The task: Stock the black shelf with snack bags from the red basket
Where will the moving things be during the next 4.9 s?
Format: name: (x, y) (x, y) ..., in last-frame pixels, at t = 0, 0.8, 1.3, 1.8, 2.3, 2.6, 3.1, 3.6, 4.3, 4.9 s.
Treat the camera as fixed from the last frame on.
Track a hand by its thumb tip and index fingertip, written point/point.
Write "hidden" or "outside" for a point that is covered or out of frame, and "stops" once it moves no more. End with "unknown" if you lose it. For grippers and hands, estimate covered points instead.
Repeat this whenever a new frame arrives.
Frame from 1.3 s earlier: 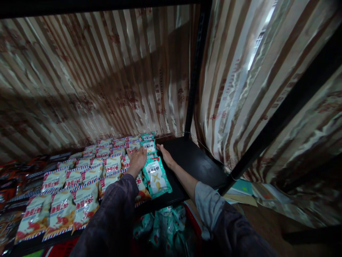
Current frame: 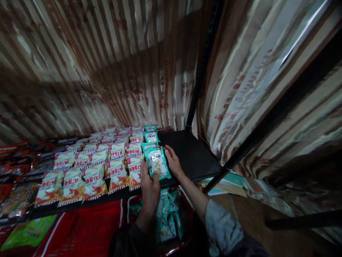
right hand: (166, 151)/(165, 145) (163, 154)/(161, 149) (167, 141)/(160, 140) (169, 141)/(162, 140) (166, 140)/(159, 140) (167, 136)/(160, 136) (166, 132)/(157, 133) (166, 133)/(158, 134) (172, 135)/(163, 136) (169, 154)/(165, 149)

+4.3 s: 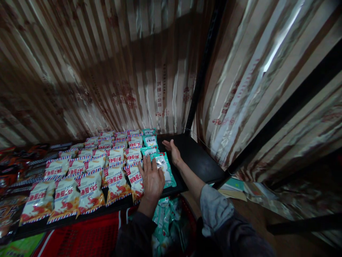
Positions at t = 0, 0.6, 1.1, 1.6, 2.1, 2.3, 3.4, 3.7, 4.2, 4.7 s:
left hand: (159, 168)/(155, 159) (162, 183)/(155, 169) (154, 155)/(148, 150) (151, 151)/(146, 146) (161, 173)/(154, 163) (163, 180)/(155, 169) (159, 170)/(149, 160) (157, 163)/(144, 156) (156, 161)/(148, 153) (155, 160)/(145, 151)
right hand: (173, 139)/(163, 141) (171, 160)/(166, 154) (168, 159)/(165, 154) (168, 159)/(165, 153) (168, 159)/(165, 154) (169, 159)/(166, 155) (165, 161)/(163, 156) (167, 155)/(164, 150) (164, 149)/(159, 146) (163, 149)/(158, 146)

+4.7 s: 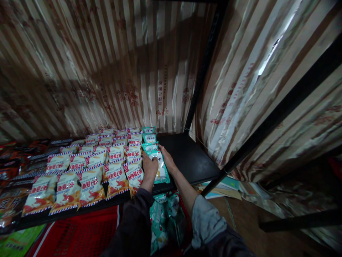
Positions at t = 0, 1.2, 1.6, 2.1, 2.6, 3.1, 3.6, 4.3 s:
left hand: (154, 158)/(144, 149) (162, 174)/(161, 160) (142, 200)/(133, 185) (138, 199)/(132, 185) (137, 194)/(135, 180) (136, 186)/(135, 174) (137, 189)/(136, 176) (138, 191)/(135, 177)

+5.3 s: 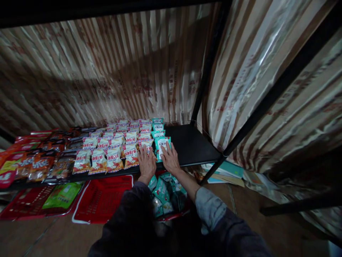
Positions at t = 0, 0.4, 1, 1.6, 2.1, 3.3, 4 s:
left hand: (153, 157)/(152, 148) (150, 158)/(147, 147) (118, 160)/(113, 151) (119, 160)/(115, 150) (112, 161)/(104, 153) (107, 158)/(102, 151) (113, 161)/(108, 153)
right hand: (162, 155)/(161, 146) (161, 155)/(160, 146) (130, 166)/(125, 155) (130, 166)/(125, 156) (128, 167)/(124, 157) (128, 166)/(125, 156) (131, 174)/(127, 162)

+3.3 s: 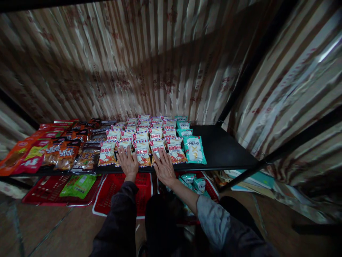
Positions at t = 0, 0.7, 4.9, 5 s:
left hand: (134, 154)/(128, 147) (142, 158)/(136, 149) (189, 193)/(187, 197) (189, 192)/(187, 194)
right hand: (156, 165)/(153, 154) (160, 174)/(158, 161) (212, 200)/(211, 200) (217, 198)/(213, 195)

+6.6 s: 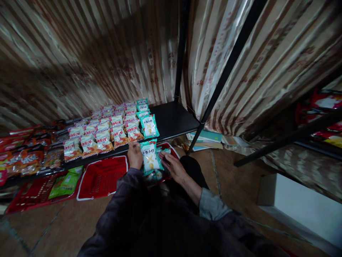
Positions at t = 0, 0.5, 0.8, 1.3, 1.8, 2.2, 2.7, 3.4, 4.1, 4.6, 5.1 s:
teal and white snack bag: (150, 157) (157, 160) (157, 154) (157, 151) (157, 149) (152, 144) (152, 141) (154, 139) (152, 151) (152, 148) (150, 147)
left hand: (139, 145)/(139, 145) (146, 145)/(146, 145) (151, 149)/(151, 150) (152, 154)/(152, 151) (156, 161)/(152, 150) (153, 157)/(147, 147) (155, 151)/(147, 144) (147, 143)/(143, 138) (142, 138)/(140, 143) (139, 137)/(138, 142) (139, 140)/(138, 140)
right hand: (163, 155)/(162, 153) (160, 143)/(160, 144) (161, 139)/(164, 141) (161, 135)/(164, 138) (160, 133)/(163, 136) (162, 134)/(161, 135) (160, 150)/(161, 144) (164, 153)/(158, 147) (151, 172)/(146, 174) (156, 171)/(146, 168) (165, 154)/(167, 146)

